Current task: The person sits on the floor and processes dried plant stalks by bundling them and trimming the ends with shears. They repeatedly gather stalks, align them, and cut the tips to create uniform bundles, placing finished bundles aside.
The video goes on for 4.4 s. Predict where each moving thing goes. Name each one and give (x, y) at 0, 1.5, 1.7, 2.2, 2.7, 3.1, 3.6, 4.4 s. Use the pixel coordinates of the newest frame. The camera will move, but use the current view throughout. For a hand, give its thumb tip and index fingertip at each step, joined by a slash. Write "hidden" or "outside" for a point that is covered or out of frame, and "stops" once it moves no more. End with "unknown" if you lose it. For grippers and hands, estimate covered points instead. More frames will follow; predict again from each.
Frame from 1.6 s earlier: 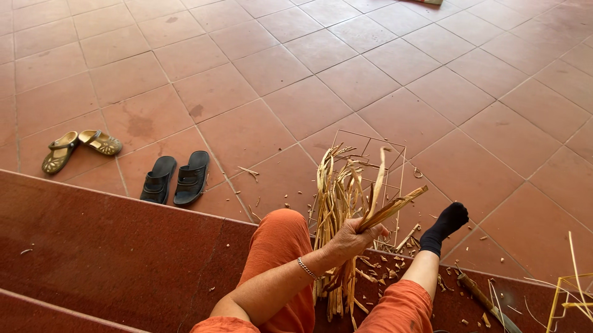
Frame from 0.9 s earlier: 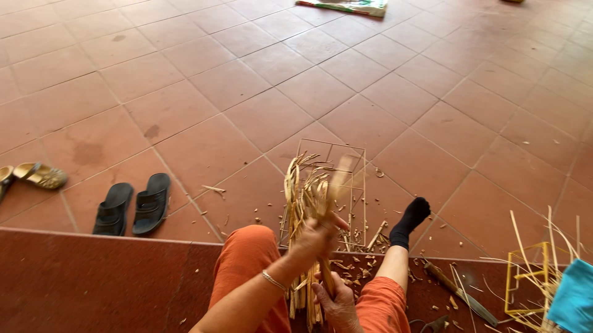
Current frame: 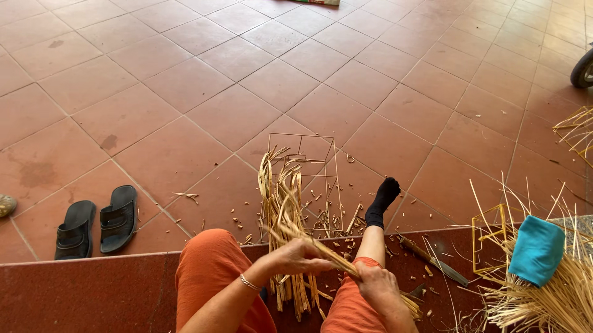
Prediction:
handful of dried plant stalks: (329, 254) (363, 294) (370, 294) (371, 308) (353, 320) (358, 323) (360, 319) (353, 311)
left hand: (330, 264)/(327, 265) (348, 310)/(351, 291) (349, 298)/(358, 282) (358, 316)/(366, 305) (360, 310)/(367, 317) (365, 312)/(370, 332) (367, 316)/(370, 323) (364, 306)/(366, 310)
right hand: (348, 271)/(357, 273) (386, 283)/(382, 272) (392, 286)/(393, 272) (383, 295)/(380, 283) (387, 308)/(376, 292) (388, 309)/(379, 300) (393, 315)/(385, 300) outside

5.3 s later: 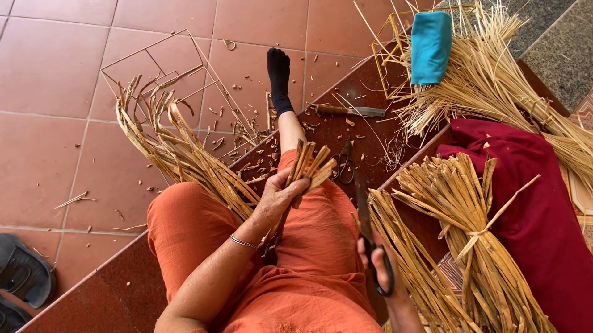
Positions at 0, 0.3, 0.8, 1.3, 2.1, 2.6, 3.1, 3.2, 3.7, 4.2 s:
handful of dried plant stalks: (296, 183) (299, 184) (299, 186) (298, 182) (299, 184) (299, 183) (302, 185) (302, 184) (301, 184) (273, 170)
large black-handled shears: (369, 236) (341, 209) (338, 201) (349, 205) (330, 202) (327, 198) (330, 196) (330, 196) (331, 193) (407, 176)
left hand: (305, 179)/(309, 176) (307, 182)/(312, 180) (309, 186)/(314, 185) (308, 181)/(309, 178) (303, 177)/(303, 183) (303, 175)/(305, 182) (305, 179)/(307, 184) (305, 178)/(308, 185) (307, 178)/(309, 184) (273, 162)/(275, 170)
right hand: (377, 251)/(361, 225) (355, 223)/(331, 195) (345, 216)/(331, 185) (353, 223)/(334, 196) (335, 214)/(326, 188) (328, 207)/(319, 192) (333, 204)/(323, 195) (334, 204)/(321, 198) (339, 199)/(328, 217) (415, 179)/(388, 170)

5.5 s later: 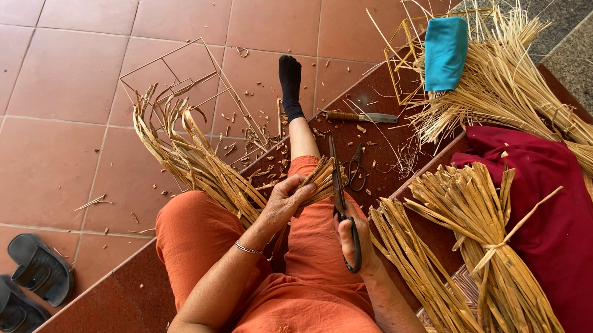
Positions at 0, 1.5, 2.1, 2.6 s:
large black-handled shears: (341, 207) (336, 211) (335, 209) (352, 197)
right hand: (347, 220)/(333, 196) (342, 225)/(327, 207) (341, 220)/(328, 200) (363, 208)/(340, 194)

